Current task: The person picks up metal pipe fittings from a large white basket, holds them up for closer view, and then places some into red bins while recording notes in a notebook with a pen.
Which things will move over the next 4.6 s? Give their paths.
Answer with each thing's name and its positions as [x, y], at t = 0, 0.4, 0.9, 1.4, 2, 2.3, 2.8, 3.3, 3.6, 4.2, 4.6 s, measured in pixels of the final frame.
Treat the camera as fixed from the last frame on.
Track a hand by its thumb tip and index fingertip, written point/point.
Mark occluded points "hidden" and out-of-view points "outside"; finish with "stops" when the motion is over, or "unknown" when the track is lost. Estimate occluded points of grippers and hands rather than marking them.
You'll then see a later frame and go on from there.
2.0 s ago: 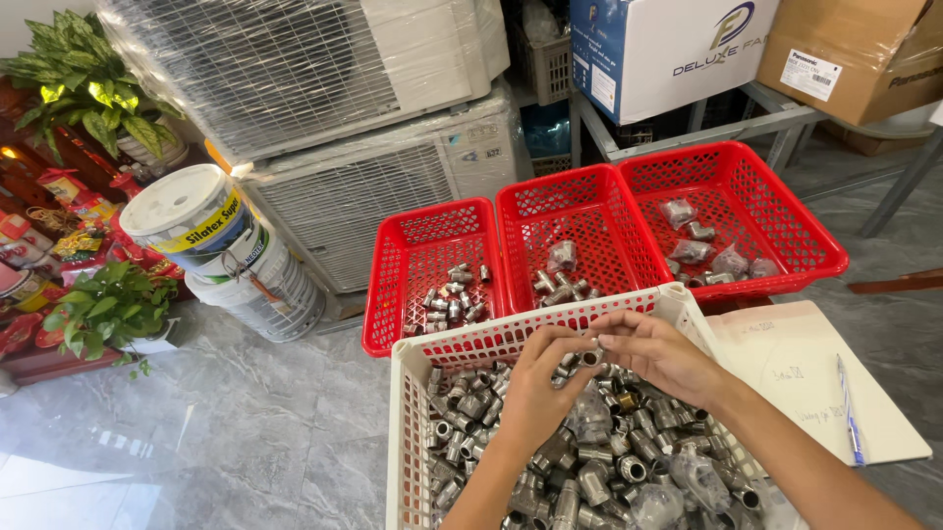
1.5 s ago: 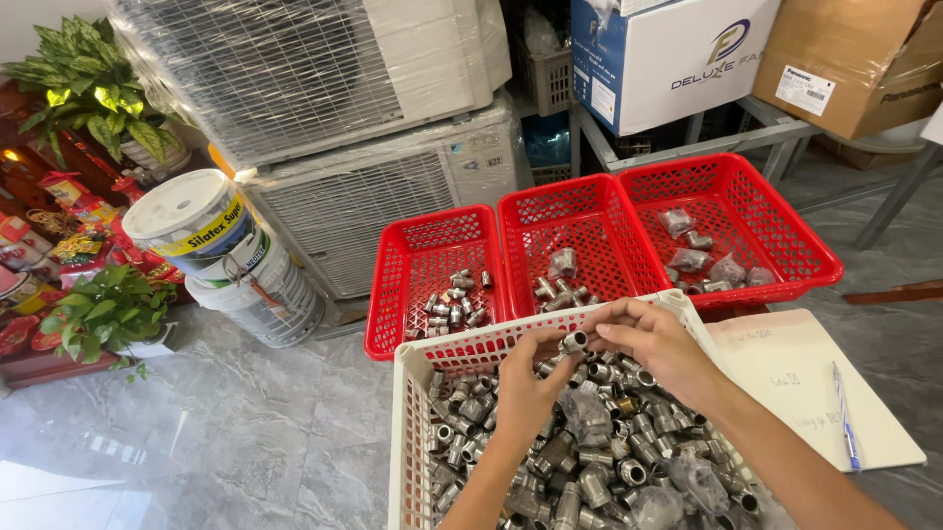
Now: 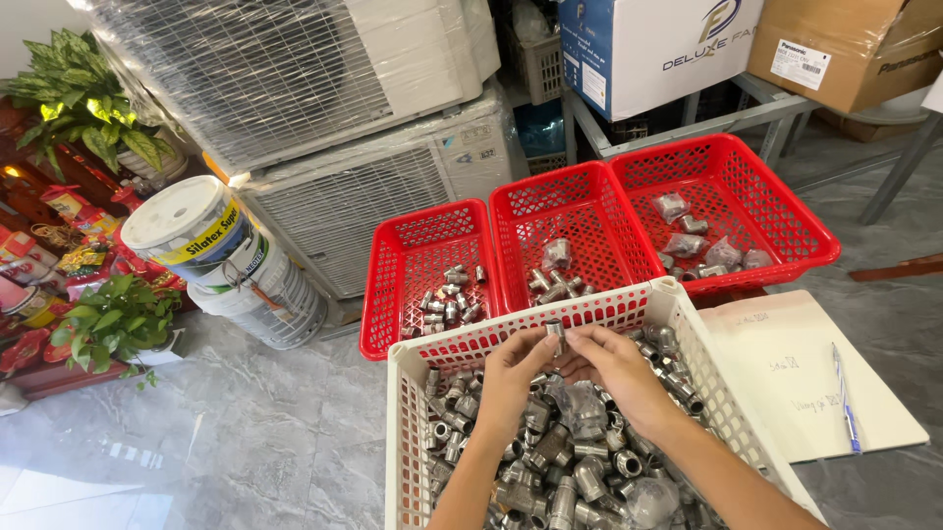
small steel pipe fitting: [556, 336] [450, 302] [440, 274] stops
steel threaded pipe nipple: hidden [558, 352] [558, 352] [554, 351] [550, 333] [548, 327] [552, 329] [543, 327] [540, 320] [545, 332] [553, 326]
left hand: [555, 340]/[560, 340] [471, 290]/[466, 299] [490, 308]/[486, 303] [531, 344]/[529, 338] [556, 352]/[541, 327] [553, 346]/[544, 324] [558, 346]/[552, 326] [549, 346]/[541, 320] [547, 338]/[547, 314] [529, 326]/[566, 353] [562, 346]/[545, 323]
right hand: [574, 341]/[558, 347] [591, 324]/[576, 327] [594, 339]/[588, 340] [569, 351]/[578, 349] [567, 334]/[558, 313] [567, 331]/[559, 310] [568, 327]/[557, 311] [577, 317]/[567, 304] [572, 324]/[554, 308] [561, 325]/[544, 322] [566, 323]/[553, 326]

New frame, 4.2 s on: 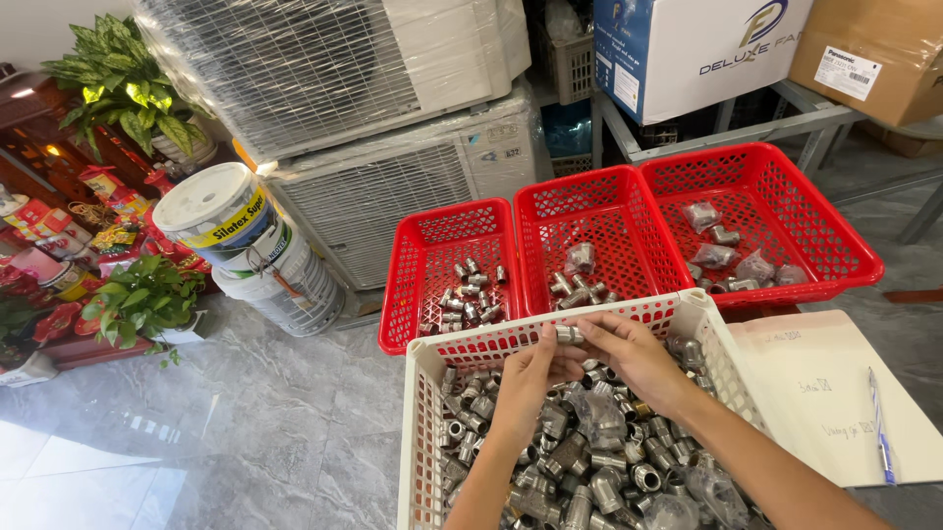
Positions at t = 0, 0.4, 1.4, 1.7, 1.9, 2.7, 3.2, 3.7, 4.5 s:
steel threaded pipe nipple: [569, 336] [577, 331] [480, 298] hidden hidden hidden hidden hidden hidden
pipe fitting with white-taped threads: hidden hidden [588, 358] [588, 358] [583, 356] [563, 332] [573, 338] [570, 332] [570, 326]
left hand: [552, 329]/[589, 359] [586, 352]/[569, 327] [480, 281]/[470, 295] [475, 287]/[456, 288] [505, 306]/[499, 301] [576, 351]/[567, 323] [584, 350]/[578, 332] [570, 351]/[563, 334] [577, 345]/[565, 309]
right hand: [584, 330]/[567, 325] [589, 328]/[576, 331] [598, 323]/[586, 334] [598, 344]/[594, 340] [584, 361]/[597, 361] [582, 336]/[563, 322] [591, 338]/[573, 315] [591, 339]/[582, 301] [590, 329]/[576, 308]

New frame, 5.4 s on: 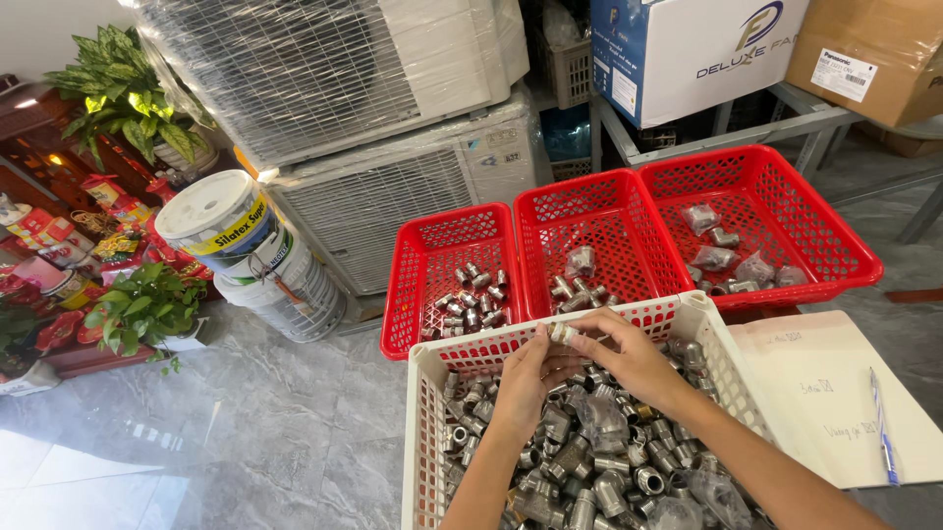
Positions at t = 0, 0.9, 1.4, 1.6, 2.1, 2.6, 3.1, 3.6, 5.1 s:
blue ballpoint pen: [883, 427] [883, 427] [883, 427] [875, 421] [859, 407] [902, 312] [873, 329] [871, 328] [835, 408]
left hand: [547, 328]/[576, 340] [537, 323]/[560, 339] [453, 279]/[442, 282] [496, 305]/[496, 300] [897, 506]/[862, 475] [842, 494]/[821, 474] [838, 489]/[817, 482] [839, 493]/[817, 484] outside/[901, 494]
right hand: [576, 341]/[565, 332] [568, 349]/[561, 338] [613, 309]/[605, 297] [744, 266]/[735, 261] [876, 377]/[850, 365] [824, 318]/[844, 331] [815, 322]/[844, 340] [820, 329]/[847, 341] [853, 379]/[816, 360]

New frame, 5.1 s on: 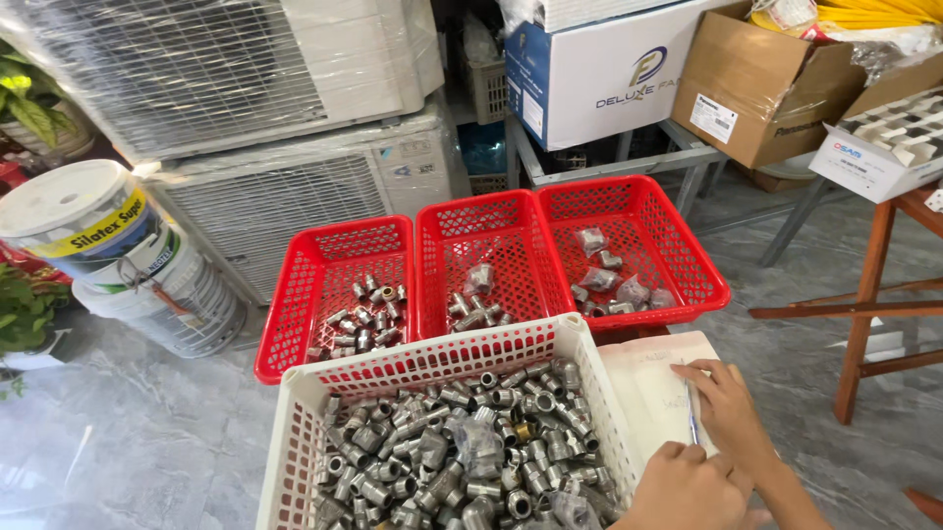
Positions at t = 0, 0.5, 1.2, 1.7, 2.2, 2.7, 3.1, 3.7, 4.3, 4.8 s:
pipe fitting in clear plastic bag: [477, 445] [477, 445] [466, 415] [448, 364] [450, 364] [447, 363] [443, 367] [447, 364] [447, 362] [451, 357]
left hand: [763, 517]/[731, 493] [456, 388]/[459, 382] [426, 373]/[433, 366] [445, 386]/[435, 349] [443, 377]/[437, 344] [431, 372]/[430, 342] [420, 360]/[432, 359] [424, 357]/[435, 368] [433, 368]/[434, 348] [444, 379]/[436, 346]
right hand: [706, 387]/[677, 370] [631, 360]/[623, 335] [469, 433]/[468, 408] [460, 363]/[454, 348] [468, 363]/[460, 349] [467, 364]/[461, 335] [465, 374]/[456, 353] [475, 357]/[463, 361] [475, 364]/[466, 337] [471, 377]/[471, 334]

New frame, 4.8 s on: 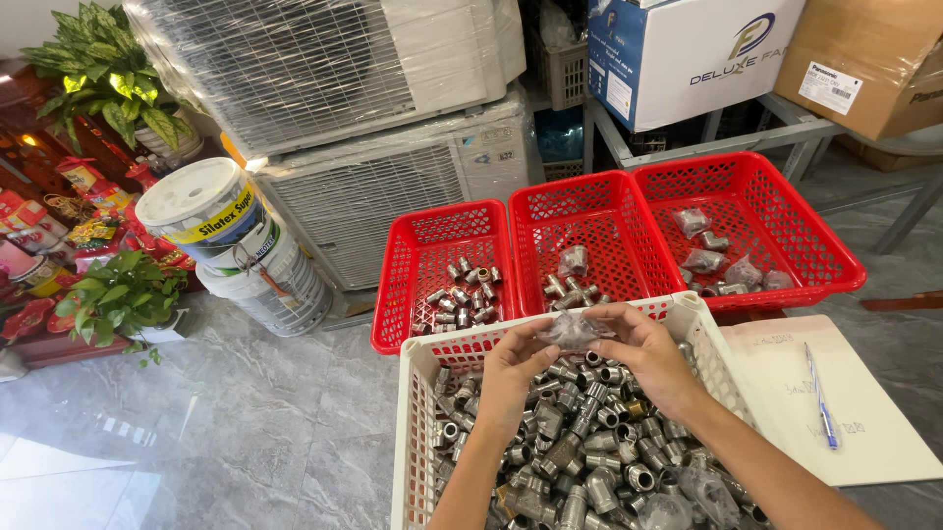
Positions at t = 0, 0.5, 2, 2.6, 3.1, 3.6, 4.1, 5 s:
pipe fitting in clear plastic bag: [572, 331] [581, 346] [705, 274] stops
large steel hex pipe fitting: hidden hidden hidden [642, 364] [559, 344] [569, 350] [567, 350] [574, 346]
left hand: [562, 354]/[551, 323] [580, 368]/[571, 330] [580, 363]/[575, 342] [568, 368]/[565, 349] [575, 368]/[562, 333] [580, 375]/[570, 340] [580, 371]/[569, 336] [577, 368]/[569, 337]
right hand: [589, 352]/[587, 310] [594, 357]/[583, 325] [725, 268]/[732, 258] [650, 379]/[638, 366] [569, 363]/[563, 324] [583, 373]/[578, 334] [585, 369]/[580, 329] [584, 354]/[580, 329]

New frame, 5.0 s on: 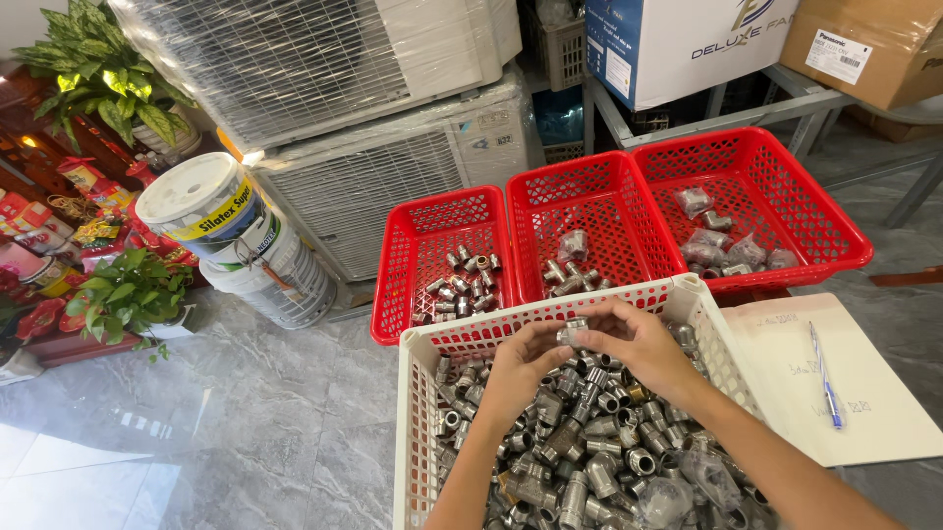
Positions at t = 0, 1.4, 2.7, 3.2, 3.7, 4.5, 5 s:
large steel hex pipe fitting: [573, 333] [582, 348] [714, 231] stops
dull grey threaded pipe fitting: hidden hidden hidden hidden [657, 331] [592, 351] [576, 335]
left hand: [577, 354]/[569, 323] [567, 332]/[586, 383] [557, 331]/[573, 352] [559, 339]/[572, 358] [562, 341]/[571, 357] [598, 370]/[591, 338] [571, 350]/[565, 322]
right hand: [583, 340]/[579, 315] [585, 327]/[576, 356] [779, 222]/[771, 224] [703, 372]/[679, 369] [673, 342]/[664, 335] [610, 343]/[599, 333] [594, 339]/[586, 319]

